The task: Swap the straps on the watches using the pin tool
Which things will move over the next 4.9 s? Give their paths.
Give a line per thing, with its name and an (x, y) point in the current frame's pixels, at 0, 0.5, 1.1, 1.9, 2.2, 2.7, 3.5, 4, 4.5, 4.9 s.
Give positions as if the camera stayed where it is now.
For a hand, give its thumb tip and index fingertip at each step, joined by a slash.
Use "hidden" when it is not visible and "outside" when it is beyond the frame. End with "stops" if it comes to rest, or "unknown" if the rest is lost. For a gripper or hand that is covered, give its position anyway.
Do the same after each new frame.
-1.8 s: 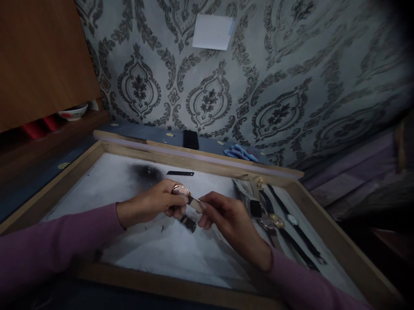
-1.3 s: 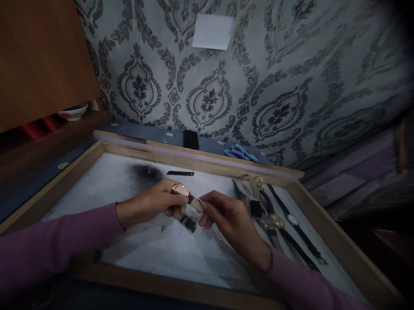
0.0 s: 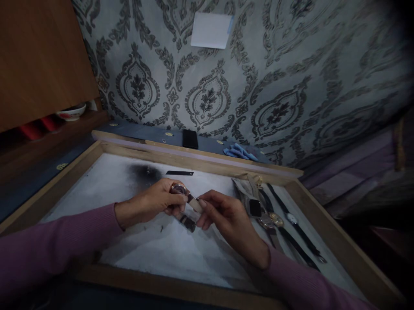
left hand: (188, 201)/(186, 200) (189, 203)/(186, 201) (186, 203)/(185, 203) (187, 201)/(184, 204) (188, 203)/(184, 203) (189, 203)/(184, 205) (193, 205)/(185, 211) stops
right hand: (198, 200)/(197, 209) (197, 200)/(196, 207) (196, 199)/(196, 207) (196, 199)/(196, 208) (196, 200)/(195, 207) (196, 201)/(196, 210) (199, 204)/(198, 216) stops

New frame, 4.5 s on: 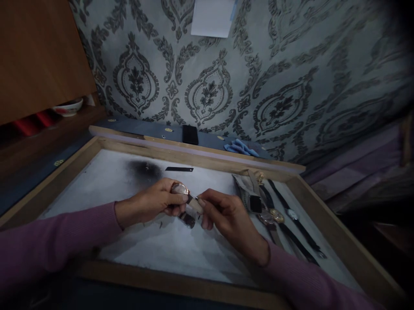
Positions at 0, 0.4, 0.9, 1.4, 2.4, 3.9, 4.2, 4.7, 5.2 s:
left hand: (194, 200)/(184, 206) (193, 199)/(185, 205) (191, 201)/(184, 205) (188, 200)/(183, 203) (188, 201)/(183, 202) (188, 197)/(182, 197) (188, 198)/(182, 196) (187, 201)/(182, 198) (186, 202)/(185, 198)
right hand: (198, 200)/(200, 213) (198, 200)/(198, 213) (197, 199)/(196, 211) (197, 200)/(194, 210) (196, 204)/(197, 208) (197, 200)/(202, 204) (197, 201)/(201, 206) (197, 201)/(200, 205) (201, 200)/(204, 201)

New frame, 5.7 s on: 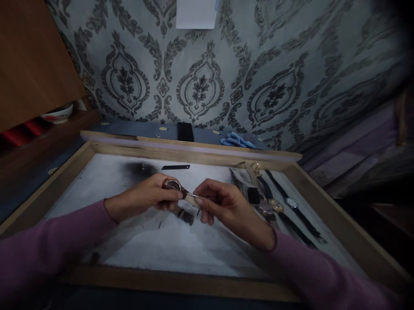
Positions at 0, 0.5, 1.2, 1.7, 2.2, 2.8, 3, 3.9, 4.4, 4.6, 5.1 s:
rose-gold round watch: (172, 186) (175, 187) stops
brown strap with beige lining: (191, 200) (194, 201) (197, 193) (195, 194) (194, 194) (193, 193) stops
left hand: (187, 196)/(178, 199) (189, 197)/(179, 201) (189, 197)/(181, 195) (192, 198)/(185, 195) (191, 197)/(185, 195) (191, 197)/(186, 195) (192, 197)/(185, 195) (191, 197)/(185, 195) (191, 199)/(187, 204) (192, 198)/(187, 204) (192, 198)/(184, 200)
right hand: (193, 199)/(195, 198) (196, 192)/(188, 195) (195, 192)/(190, 192) (195, 193)/(187, 190) (194, 193)/(185, 191) (194, 193)/(184, 190) (194, 194)/(184, 191) (195, 194)/(184, 193) (196, 194)/(184, 194) (195, 194)/(183, 195) (193, 195)/(182, 196)

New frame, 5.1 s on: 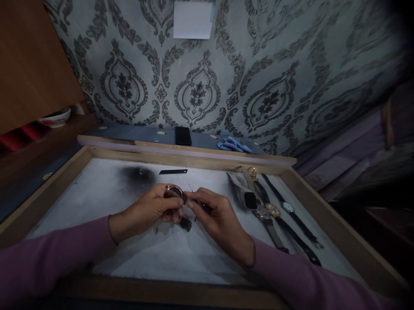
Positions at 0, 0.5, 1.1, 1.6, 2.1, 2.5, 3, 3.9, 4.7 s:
brown strap with beige lining: (187, 200) (194, 208) (195, 211) (188, 205) stops
left hand: (189, 203)/(181, 206) (185, 204)/(179, 204) (180, 205)/(175, 204) (179, 205)/(176, 207) (180, 205)/(177, 206) (180, 205)/(177, 206) (177, 205)/(177, 208) (177, 207)/(176, 209) (188, 199)/(178, 207)
right hand: (190, 200)/(178, 202) (197, 193)/(185, 187) (196, 194)/(197, 206) (190, 198)/(194, 213) (185, 198)/(189, 210) (185, 198)/(188, 210) (184, 198)/(188, 210) (184, 199)/(184, 212) (187, 199)/(186, 213)

